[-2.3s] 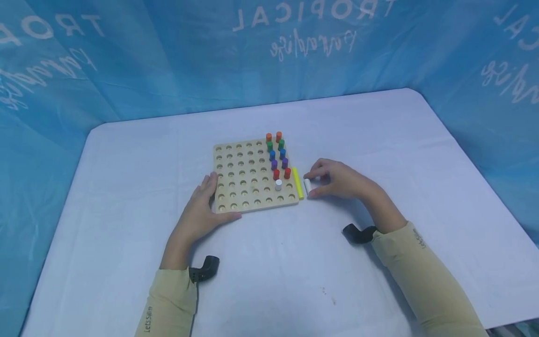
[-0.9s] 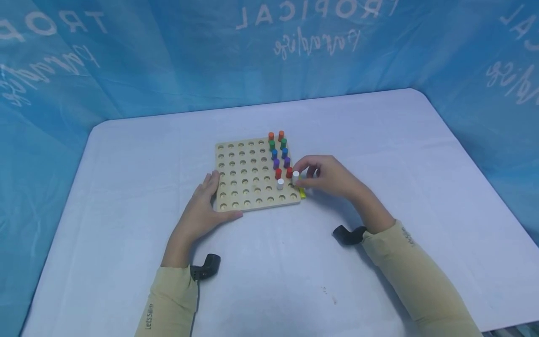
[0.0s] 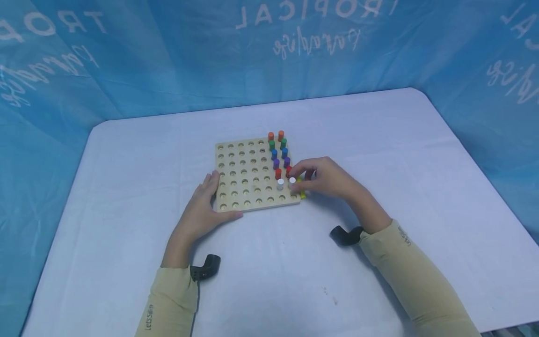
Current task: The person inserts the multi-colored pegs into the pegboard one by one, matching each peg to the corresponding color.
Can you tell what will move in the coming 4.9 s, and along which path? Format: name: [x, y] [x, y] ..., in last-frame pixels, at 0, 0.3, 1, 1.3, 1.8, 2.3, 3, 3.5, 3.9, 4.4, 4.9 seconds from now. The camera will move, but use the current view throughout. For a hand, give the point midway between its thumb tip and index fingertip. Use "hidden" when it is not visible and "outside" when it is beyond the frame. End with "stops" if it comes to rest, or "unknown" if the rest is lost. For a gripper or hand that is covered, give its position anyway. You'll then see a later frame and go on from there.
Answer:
yellow wooden peg: [298, 175] [298, 175] [298, 172] [297, 171] [298, 170] [298, 167] [293, 180] [282, 192] stops
right hand: [292, 184] [302, 165] [298, 174] [298, 174] [296, 173] [298, 170] [292, 182] [283, 196] [282, 199] [282, 200] [286, 193]

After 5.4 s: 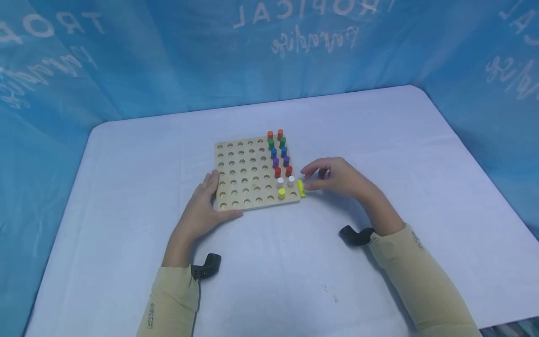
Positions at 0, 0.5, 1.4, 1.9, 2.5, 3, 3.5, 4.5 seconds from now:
yellow wooden peg: [302, 188] [301, 187] [301, 180] [304, 168] [302, 175] [296, 188] [295, 192] [292, 196]
right hand: [304, 182] [301, 190] [301, 184] [303, 173] [301, 178] [296, 191] [294, 196] [292, 192]

